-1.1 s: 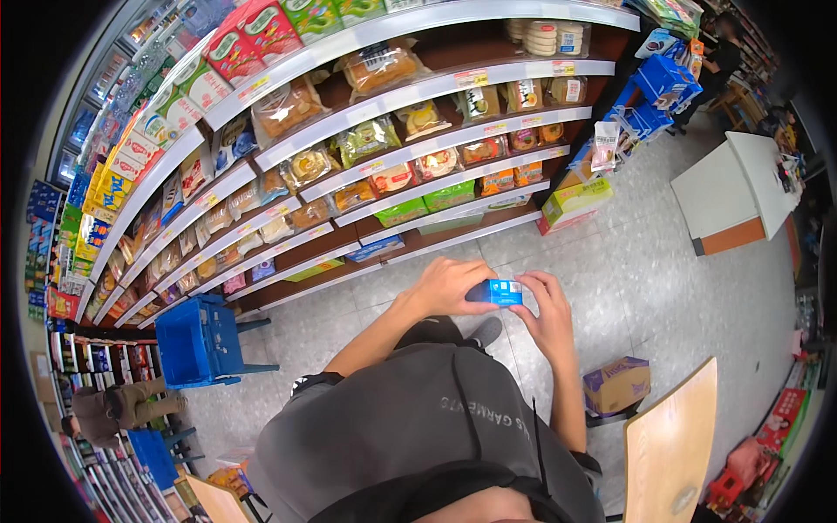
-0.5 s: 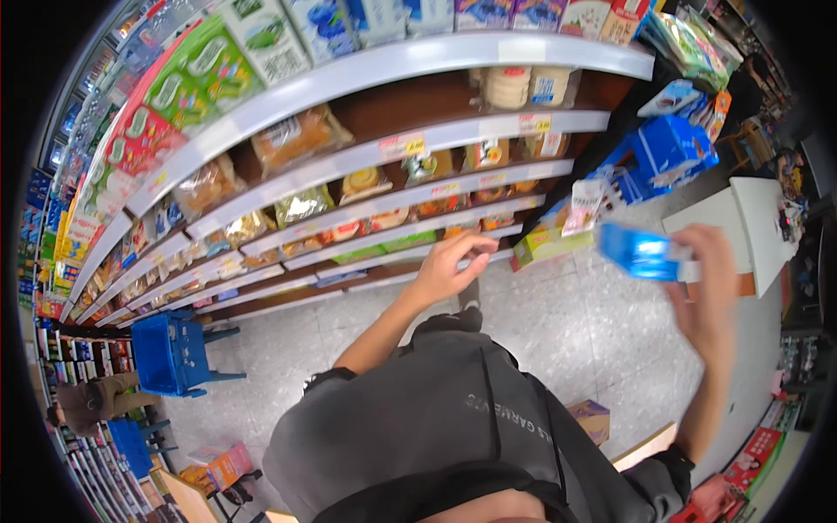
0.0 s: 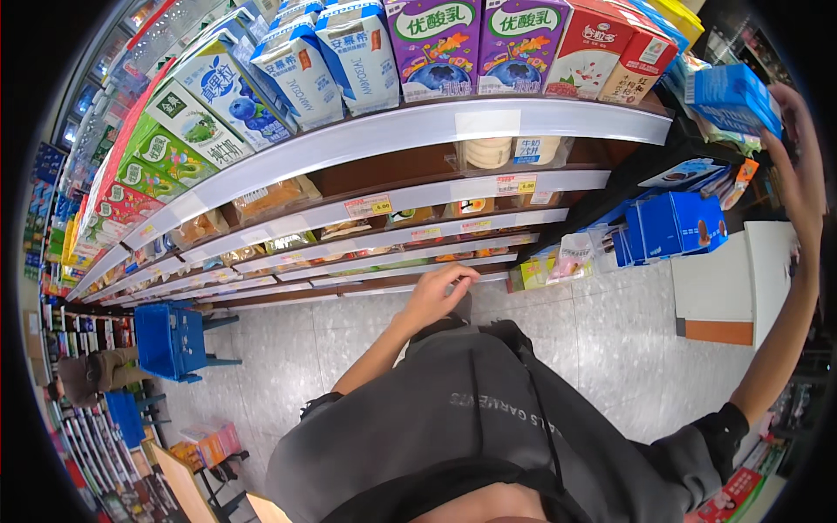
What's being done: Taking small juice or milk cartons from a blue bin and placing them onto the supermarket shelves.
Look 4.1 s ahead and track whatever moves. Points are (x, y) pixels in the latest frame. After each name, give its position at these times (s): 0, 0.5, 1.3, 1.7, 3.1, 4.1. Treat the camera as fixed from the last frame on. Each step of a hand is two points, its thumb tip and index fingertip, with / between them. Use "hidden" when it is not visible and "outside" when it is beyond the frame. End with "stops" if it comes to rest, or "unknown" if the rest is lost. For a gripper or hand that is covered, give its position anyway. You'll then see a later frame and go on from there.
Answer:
blue Vitasoy carton: (648, 213) (664, 73) (652, 63) (664, 65) hidden hidden
left hand: (470, 280)/(475, 275) (470, 293)/(474, 287) (470, 371)/(472, 365) (447, 385)/(446, 378) (334, 462)/(337, 458) (254, 454)/(259, 452)

